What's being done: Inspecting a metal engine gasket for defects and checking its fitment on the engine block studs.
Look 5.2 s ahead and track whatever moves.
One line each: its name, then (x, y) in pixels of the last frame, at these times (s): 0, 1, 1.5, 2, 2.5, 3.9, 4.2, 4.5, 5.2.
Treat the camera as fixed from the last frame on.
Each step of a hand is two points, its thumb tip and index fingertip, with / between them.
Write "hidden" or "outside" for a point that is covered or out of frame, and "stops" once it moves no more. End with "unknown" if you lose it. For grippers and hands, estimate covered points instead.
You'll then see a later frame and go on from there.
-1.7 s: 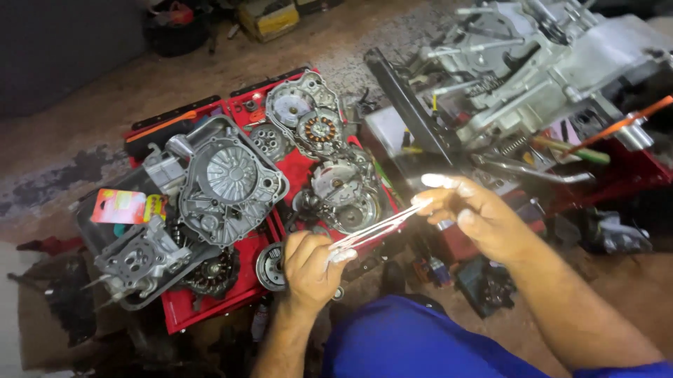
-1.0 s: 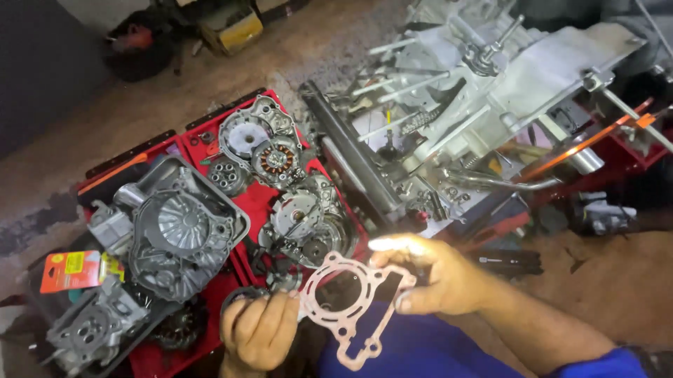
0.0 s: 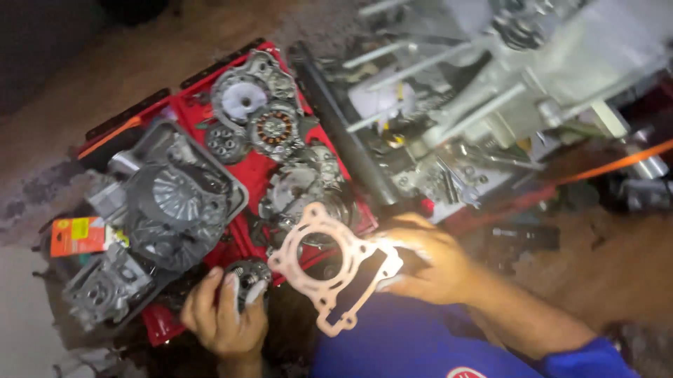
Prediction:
copper cylinder gasket: (332, 268) (453, 312) (583, 290) (599, 289) (590, 288) (481, 263) (458, 256) (452, 249) (444, 249)
small steel dowel pin: hidden hidden hidden hidden hidden (377, 225) (359, 212) (356, 137) (375, 78)
left hand: (258, 285)/(231, 278) (395, 285)/(402, 269) (469, 223)/(473, 208) (476, 218)/(475, 201) (470, 211)/(471, 203) (372, 242)/(358, 235) (358, 228)/(343, 219) (355, 160)/(338, 152) (366, 112)/(358, 87)
right hand: (382, 288)/(375, 241) (488, 351)/(515, 311) (621, 325)/(647, 287) (635, 324)/(662, 287) (630, 323)/(654, 290) (538, 278)/(536, 225) (515, 267)/(516, 214) (505, 262)/(509, 208) (496, 265)/(502, 213)

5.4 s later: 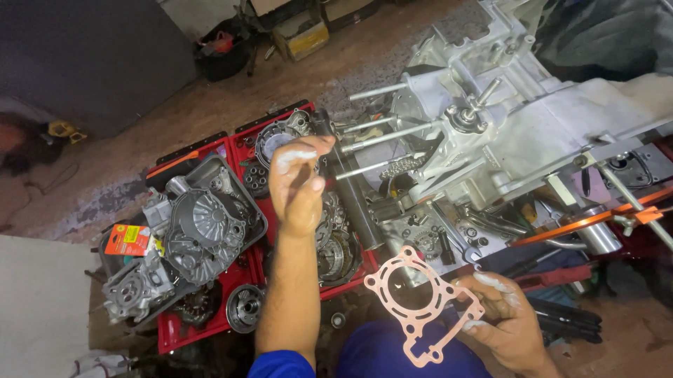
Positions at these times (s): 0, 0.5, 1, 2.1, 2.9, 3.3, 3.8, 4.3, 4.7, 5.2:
copper cylinder gasket: (422, 303) (423, 312) (467, 332) (504, 354) (508, 352) (491, 332) (468, 323) (466, 322) (466, 325) (469, 327)
small steel dowel pin: hidden hidden hidden hidden hidden (329, 236) (340, 184) (337, 181) (346, 180) (352, 176)
left hand: (323, 178)/(315, 153) (330, 153)/(337, 85) (314, 232)/(320, 214) (429, 207)/(428, 215) (435, 210)/(421, 203) (306, 234)/(311, 238) (301, 189)/(316, 166) (295, 182)/(314, 165) (303, 183)/(323, 164) (317, 189)/(331, 160)
right hand: (467, 327)/(482, 278) (468, 339)/(486, 289) (513, 365)/(533, 319) outside/(581, 367) outside/(585, 363) (532, 369)/(557, 328) (509, 356)/(529, 312) (509, 358)/(529, 313) (508, 361)/(531, 316) (509, 366)/(535, 322)

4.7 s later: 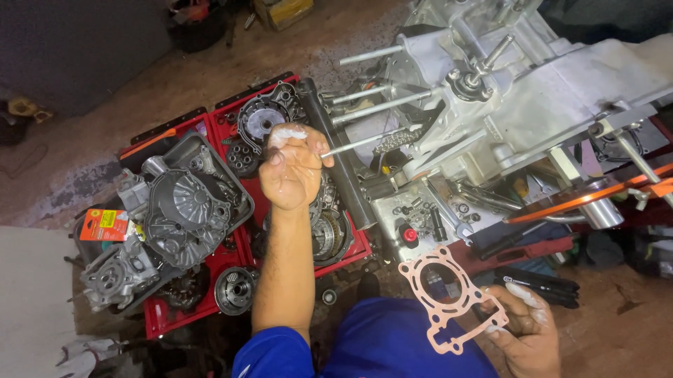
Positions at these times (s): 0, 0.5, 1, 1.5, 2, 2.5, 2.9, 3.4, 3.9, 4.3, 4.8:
copper cylinder gasket: (450, 298) (453, 300) (440, 298) (422, 279) (411, 272) (431, 268) (427, 262) (448, 288) (418, 264) (417, 279) (424, 291)
small steel dowel pin: (340, 120) (340, 120) (340, 120) (340, 120) (337, 116) (353, 104) (353, 101) (361, 106) (375, 87) (391, 64) (426, 88)
left hand: (280, 158)/(301, 137) (294, 164)/(310, 132) (282, 173)/(297, 125) (247, 175)/(275, 128) (272, 147)/(341, 99) (288, 113)/(372, 86) (286, 102)/(380, 84) (297, 97)/(388, 79) (278, 93)/(370, 74) (296, 45)/(411, 64) (333, 43)/(439, 52)
right hand: (490, 332)/(513, 288) (491, 336)/(517, 294) (477, 333)/(504, 289) (460, 324)/(496, 280) (441, 321)/(496, 279) (524, 293)/(495, 280) (502, 312)/(505, 273) (548, 317)/(507, 304) (477, 325)/(504, 273) (444, 336)/(502, 294) (456, 344)/(510, 307)

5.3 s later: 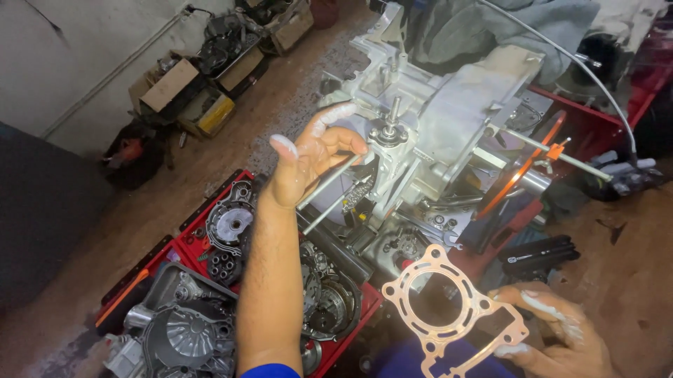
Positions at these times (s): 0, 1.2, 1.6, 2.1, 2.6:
copper cylinder gasket: (450, 313) (287, 214) (290, 207) (294, 206) (310, 189)
left hand: (274, 142)/(352, 111) (229, 351)/(274, 292) (233, 345)/(276, 289) (235, 345)/(280, 291) (242, 341)/(286, 288)
right hand: (502, 345)/(504, 293) (336, 243)/(312, 197) (334, 229)/(312, 190) (338, 225)/(313, 189) (353, 197)/(322, 172)

